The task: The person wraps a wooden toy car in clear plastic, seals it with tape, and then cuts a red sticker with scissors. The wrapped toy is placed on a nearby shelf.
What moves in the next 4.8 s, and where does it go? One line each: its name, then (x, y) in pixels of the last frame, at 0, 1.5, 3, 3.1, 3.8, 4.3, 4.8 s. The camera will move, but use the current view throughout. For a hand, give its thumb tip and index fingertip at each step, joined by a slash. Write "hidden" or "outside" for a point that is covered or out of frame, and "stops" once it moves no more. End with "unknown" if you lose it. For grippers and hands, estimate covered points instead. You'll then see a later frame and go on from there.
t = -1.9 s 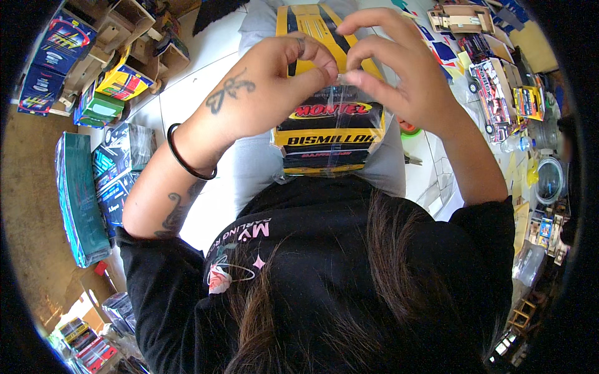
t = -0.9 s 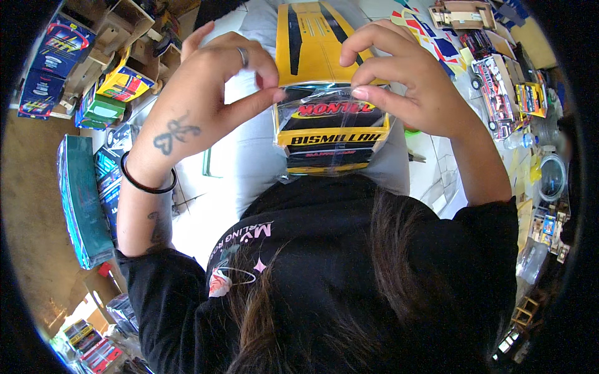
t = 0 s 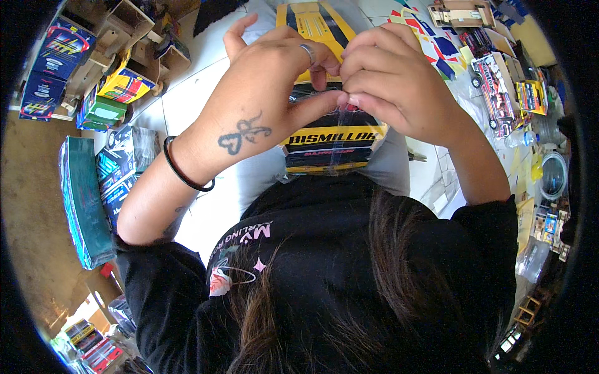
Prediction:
left hand: (327, 98)/(324, 79) (334, 86)/(336, 90) (323, 96)/(322, 85) (323, 95)/(324, 86) (322, 100)/(322, 93) (312, 107)/(307, 98) (322, 101)/(323, 93)

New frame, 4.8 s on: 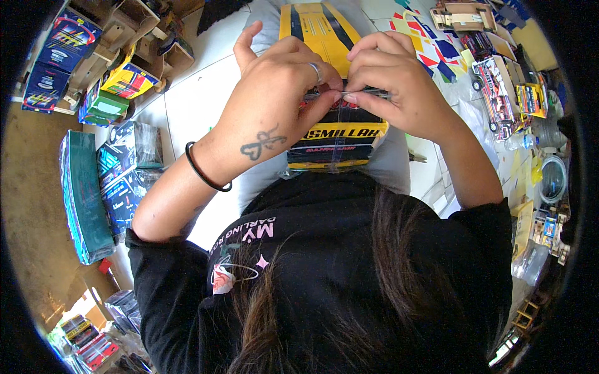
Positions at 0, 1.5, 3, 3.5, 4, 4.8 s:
yellow toy bus in clear plastic: (331, 88) (332, 88) (331, 84) (344, 37) (340, 19) (331, 17)
green and orange tape dispenser: hidden (411, 118) (411, 118) (411, 118) (423, 129) outside
left hand: (326, 97)/(327, 89) (324, 98)/(322, 93) (309, 162)/(332, 100) (363, 106)/(377, 41) (379, 98)/(391, 47) (382, 90)/(382, 47)
right hand: (358, 100)/(361, 91) (378, 94)/(381, 80) (391, 47)/(383, 43) (386, 38)/(380, 34) (416, 130)/(423, 137) (440, 29)/outside

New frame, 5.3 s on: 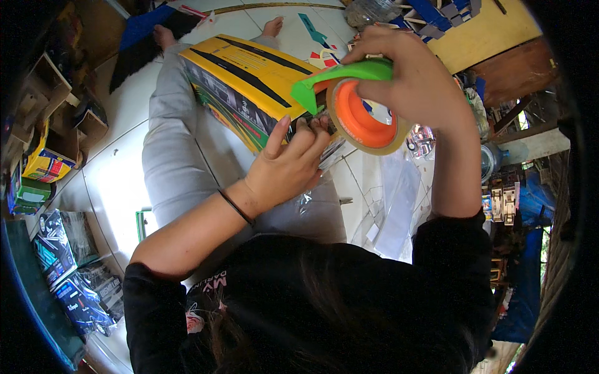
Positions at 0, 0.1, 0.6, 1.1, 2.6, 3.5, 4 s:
yellow toy bus in clear plastic: (255, 92) (253, 92) (273, 102) (299, 118) (353, 113) (291, 37) hidden
green and orange tape dispenser: (354, 101) (356, 101) (369, 171) (363, 200) (346, 170) stops
left hand: (312, 164)/(316, 125) (313, 165)/(314, 126) (306, 169)/(313, 127) (304, 168)/(309, 124) (280, 121)/(289, 91) (284, 91)/(247, 65) (123, 342)/(103, 267)
right hand: (369, 86)/(359, 63) (366, 90)/(355, 65) (379, 187)/(385, 155) (369, 218)/(375, 191) (352, 153)/(363, 146) (372, 64)/(344, 58) (183, 102)/(154, 75)

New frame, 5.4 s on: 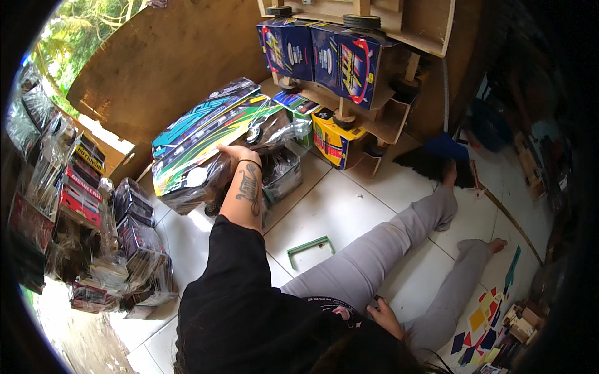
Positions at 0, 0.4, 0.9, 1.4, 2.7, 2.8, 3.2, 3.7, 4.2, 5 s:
yellow toy bus in clear plastic: (220, 151) (217, 151) (246, 122) stops
left hand: (217, 143)/(233, 166) (229, 135)/(244, 142) (376, 273)/(387, 246) (391, 249)/(397, 216) (411, 225)/(414, 209) (410, 224)/(415, 208) (392, 244)/(406, 225) (382, 260)/(392, 246) (393, 280)/(419, 266) (456, 298)/(472, 290)
right hand: (366, 307)/(373, 297) (367, 306)/(374, 297) (367, 296)/(379, 284) (350, 310)/(359, 299) (435, 271)/(442, 266) (451, 273)/(460, 270) (406, 361)/(419, 363) (367, 369)/(384, 360) outside outside

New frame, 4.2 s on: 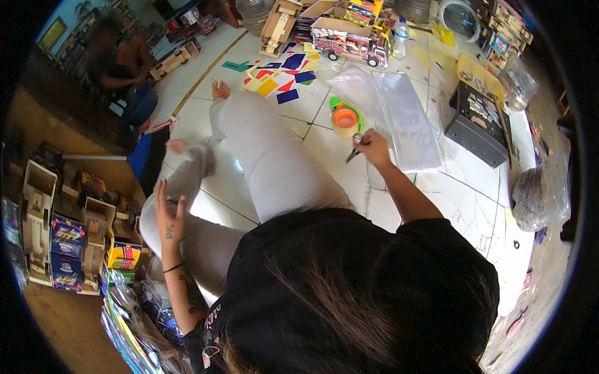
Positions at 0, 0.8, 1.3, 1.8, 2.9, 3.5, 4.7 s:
black scissors: (357, 147) (362, 70) (328, 79) (334, 77) (333, 82) (339, 73) (340, 153)
blue BISMILLAH sticker sheet: (286, 63) (286, 63) (286, 63) (283, 66) (287, 70) (274, 54) (270, 32)
left hand: (182, 199)/(166, 181) (233, 123)/(229, 110) (246, 76)/(244, 68) (256, 76)/(258, 67) (256, 78)/(261, 65) (246, 67)/(250, 62) (245, 42)/(246, 36)
right hand: (357, 145)/(363, 135) (360, 70)/(363, 69) (329, 73)/(332, 73) (338, 70)/(341, 68) (339, 73)/(340, 71) (347, 68)/(344, 64) (331, 156)/(349, 137)

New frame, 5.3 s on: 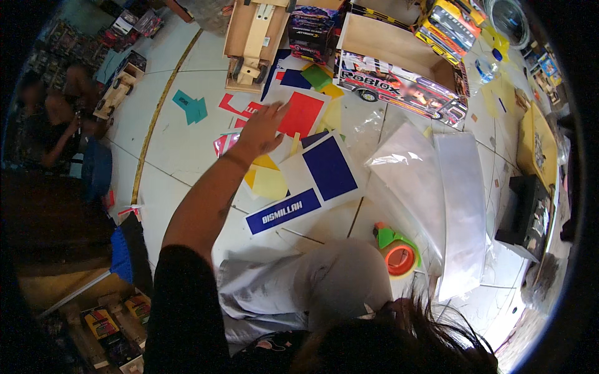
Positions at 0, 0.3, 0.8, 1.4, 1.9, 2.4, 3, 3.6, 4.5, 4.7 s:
black scissors: (376, 313) (377, 309) (378, 303) (392, 364) outside (170, 296) (223, 200) (204, 259) (199, 249) (194, 265)
red BISMILLAH sticker sheet: (292, 113) (298, 123) (281, 64) outside outside (129, 309) (164, 212) (146, 280) (147, 282) (142, 291)
left hand: (281, 135)/(287, 105) (316, 111)/(330, 99) (248, 36)/(242, 29) unknown
right hand: (379, 320)/(387, 303) (380, 310)/(385, 295) (379, 306)/(383, 295) outside/(355, 343) outside (162, 310)/(154, 272) (200, 212)/(207, 182) (182, 262)/(189, 237) (180, 259)/(183, 224) (180, 268)/(174, 236)

